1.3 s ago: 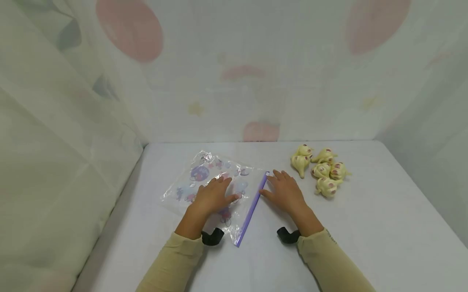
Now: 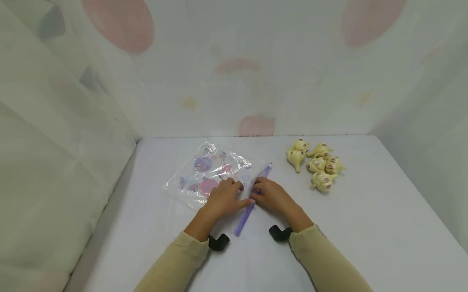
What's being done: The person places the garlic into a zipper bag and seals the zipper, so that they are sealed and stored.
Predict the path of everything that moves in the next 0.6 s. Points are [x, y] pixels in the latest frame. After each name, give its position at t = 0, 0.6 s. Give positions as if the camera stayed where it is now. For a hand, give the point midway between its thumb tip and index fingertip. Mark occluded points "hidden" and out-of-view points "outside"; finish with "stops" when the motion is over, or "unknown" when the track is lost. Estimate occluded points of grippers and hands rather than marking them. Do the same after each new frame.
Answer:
right hand: [246, 197] [241, 188]

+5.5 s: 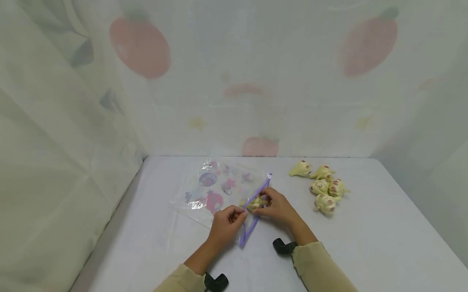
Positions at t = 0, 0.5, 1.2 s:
garlic bulb: [255, 204] [252, 202] [250, 194]
right hand: [251, 206] [253, 202] [261, 196]

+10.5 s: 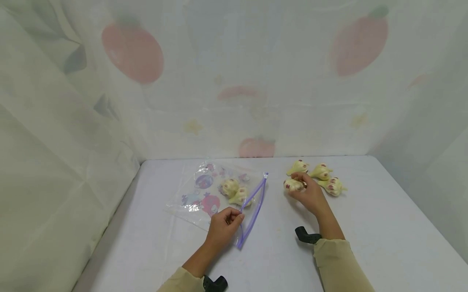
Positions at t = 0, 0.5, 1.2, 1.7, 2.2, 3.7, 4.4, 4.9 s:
garlic bulb: [293, 186] [290, 188] [288, 192] [275, 192] [261, 193] [243, 190] stops
right hand: [286, 184] [282, 185] [280, 191] [268, 191] [254, 194] [254, 196] [330, 179] [326, 182]

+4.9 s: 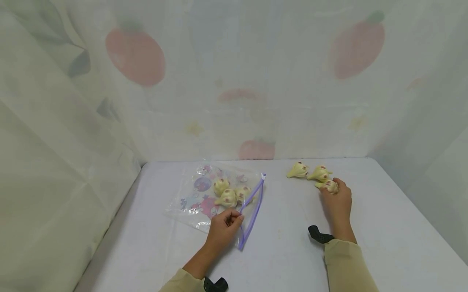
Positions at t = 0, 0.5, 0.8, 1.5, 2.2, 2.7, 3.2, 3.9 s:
garlic bulb: [331, 187] [327, 184] [317, 182] [284, 192] [261, 202] [259, 201] stops
right hand: [326, 184] [320, 181] [311, 180] [276, 189] [252, 202] [254, 202] [254, 207] [255, 207]

